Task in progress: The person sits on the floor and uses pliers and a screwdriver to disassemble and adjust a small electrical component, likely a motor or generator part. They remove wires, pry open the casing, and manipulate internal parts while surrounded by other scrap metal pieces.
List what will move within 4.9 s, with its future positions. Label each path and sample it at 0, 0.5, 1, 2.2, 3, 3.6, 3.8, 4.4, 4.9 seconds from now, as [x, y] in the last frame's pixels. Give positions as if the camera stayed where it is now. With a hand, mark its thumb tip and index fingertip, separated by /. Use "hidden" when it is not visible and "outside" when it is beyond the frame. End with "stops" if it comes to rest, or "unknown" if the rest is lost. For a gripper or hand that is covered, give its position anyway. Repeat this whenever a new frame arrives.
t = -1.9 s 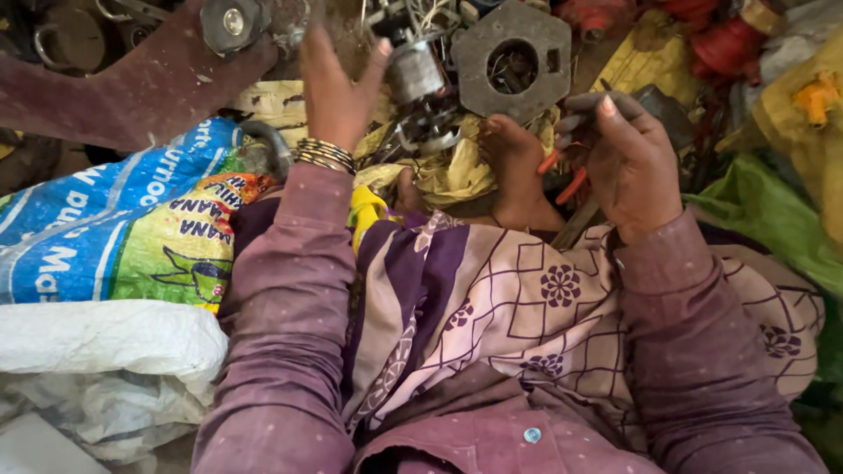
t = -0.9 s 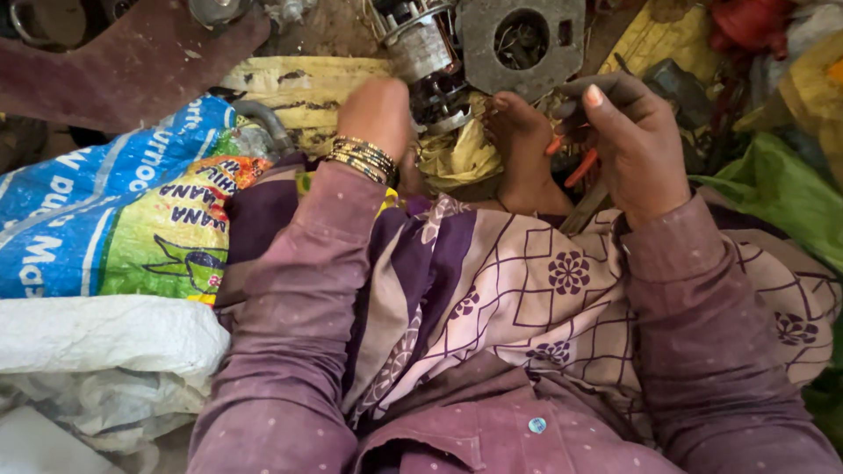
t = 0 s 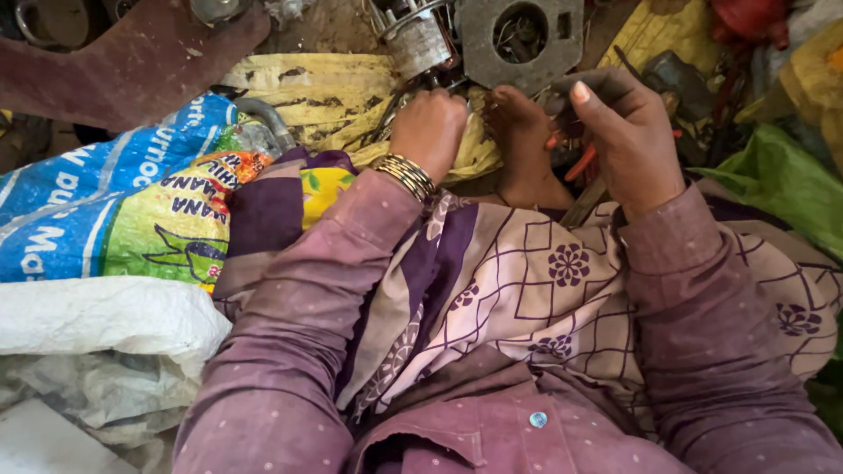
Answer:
small electric motor with white wires: [420, 41] outside [452, 66] [424, 66] stops
round silver metal end cap: [448, 87] [438, 41] [397, 12] [511, 105] [547, 122] [549, 123] [551, 110] [547, 115] [536, 125]
left hand: [450, 119]/[449, 121] [424, 46]/[412, 27] outside [481, 96]/[481, 86] [503, 156]/[512, 140] [505, 156]/[518, 141] [507, 146]/[522, 130] [516, 119]/[522, 85] [517, 131]/[518, 110]
right hand: [581, 93]/[567, 87] [558, 114]/[553, 104] [537, 136]/[540, 108] [557, 121]/[544, 102] [566, 122]/[592, 70] [569, 121]/[581, 77] [596, 110]/[578, 60] [543, 167]/[563, 63] [528, 176]/[545, 78]

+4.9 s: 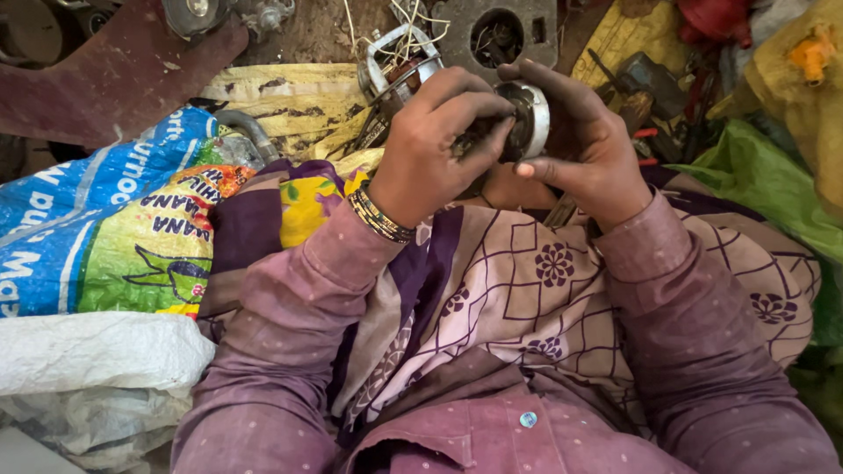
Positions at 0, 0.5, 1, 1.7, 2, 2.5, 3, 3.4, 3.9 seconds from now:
round silver metal end cap: [523, 121] [530, 117] [539, 114] [536, 111] [537, 109] [543, 89] [458, 137] [439, 93] [430, 99]
left hand: [504, 128]/[503, 107] [495, 109]/[493, 89] [497, 132]/[504, 105] [500, 128]/[502, 104] [505, 146]/[512, 123] [491, 101]/[487, 81] [435, 66]/[481, 98] [403, 45]/[438, 50] [395, 36]/[444, 52]
right hand: [517, 173]/[531, 72] [543, 154]/[534, 63] [566, 140]/[542, 60] [550, 148]/[545, 59] [543, 148]/[546, 60] [524, 130]/[563, 51] [686, 67]/[695, 56] [561, 108]/[576, 85] [552, 119]/[572, 113]

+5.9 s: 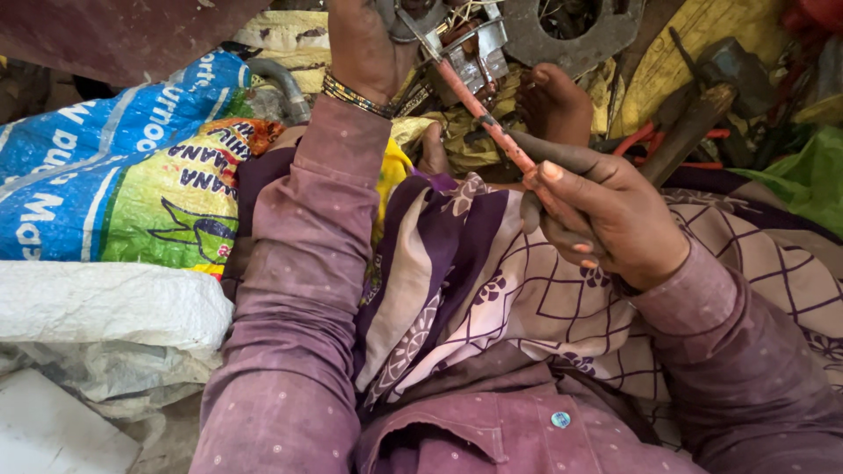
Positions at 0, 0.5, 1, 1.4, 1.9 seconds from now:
round silver metal end cap: hidden hidden [413, 15] [416, 16] [433, 17]
long red-handled screwdriver: [507, 142] [507, 142] [509, 144] [521, 147] [532, 154]
right hand: [552, 169]/[512, 161] [554, 169]/[513, 157] [558, 168]/[514, 149] [570, 167]/[525, 160] [571, 179]/[532, 172]

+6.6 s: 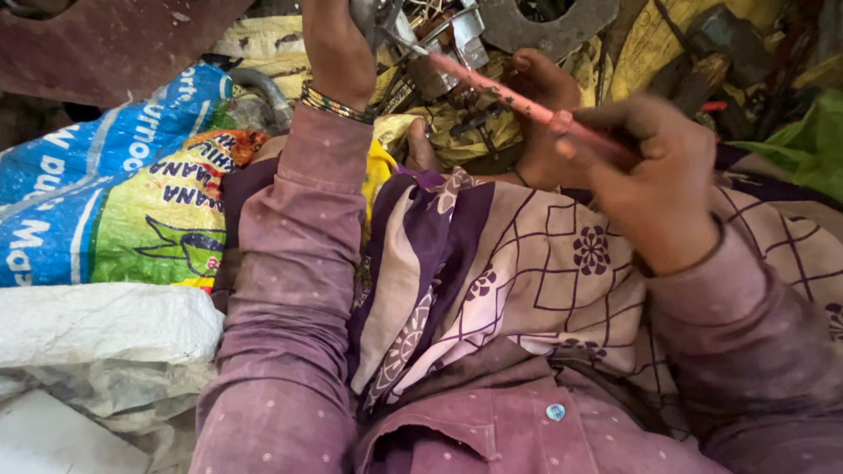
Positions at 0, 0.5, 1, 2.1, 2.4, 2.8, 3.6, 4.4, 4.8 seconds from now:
round silver metal end cap: hidden [418, 22] [445, 30] [458, 76] [468, 88] [512, 90] [567, 79] stops
long red-handled screwdriver: [533, 111] [550, 122] [543, 134] [567, 137] [578, 142] [631, 92] [630, 86] [617, 103] [614, 105]
right hand: [564, 135]/[582, 124] [560, 140]/[600, 122] [544, 151]/[571, 130] [561, 154]/[573, 124] [564, 138]/[594, 136] [558, 147]/[598, 96] [546, 128]/[605, 46] [548, 127]/[595, 50] [551, 129]/[591, 50]

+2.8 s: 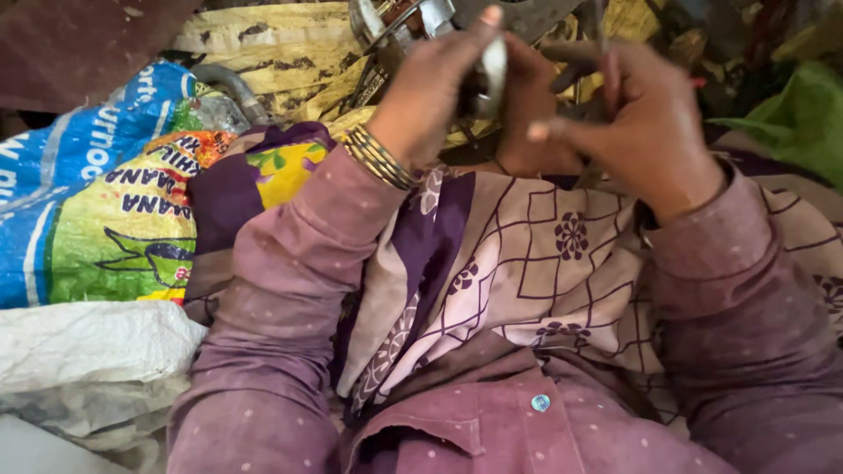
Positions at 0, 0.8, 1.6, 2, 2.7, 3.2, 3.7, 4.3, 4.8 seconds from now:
round silver metal end cap: [487, 72] [541, 57] [542, 62] [544, 64] [543, 69] [542, 72] [542, 73] [541, 77] [534, 79]
long red-handled screwdriver: [610, 68] [607, 62] [595, 81] [592, 84] [585, 88] [582, 89] [582, 90] [580, 90] [575, 95]
left hand: [485, 23]/[500, 61] [516, 67]/[504, 47] [515, 90]/[516, 56] [522, 93]/[521, 70] [507, 102]/[516, 70] [507, 95]/[518, 55] [504, 96]/[522, 55] [506, 97]/[525, 48] [509, 89]/[516, 40]
right hand: [538, 130]/[576, 74] [524, 111]/[579, 21] [525, 110]/[569, 25] [528, 111]/[564, 25] [531, 116]/[558, 29] [523, 118]/[555, 31] [516, 119]/[555, 30] [516, 121]/[557, 34] [511, 125]/[551, 36]

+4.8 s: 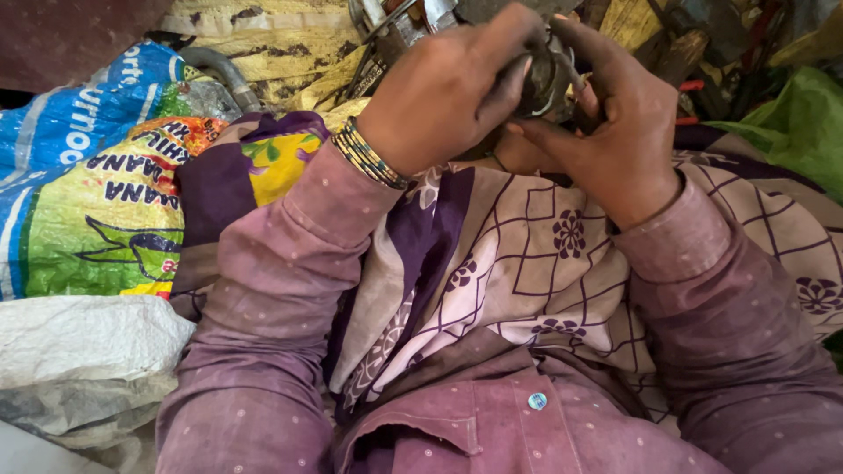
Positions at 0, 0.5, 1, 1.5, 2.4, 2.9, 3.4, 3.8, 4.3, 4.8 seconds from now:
left hand: [518, 86]/[528, 36] [513, 103]/[532, 67] [520, 90]/[524, 47] [509, 100]/[529, 57] [511, 102]/[529, 65] [511, 92]/[523, 47] [512, 100]/[529, 62] [511, 87]/[519, 42] [506, 100]/[530, 60] [510, 93]/[522, 42]

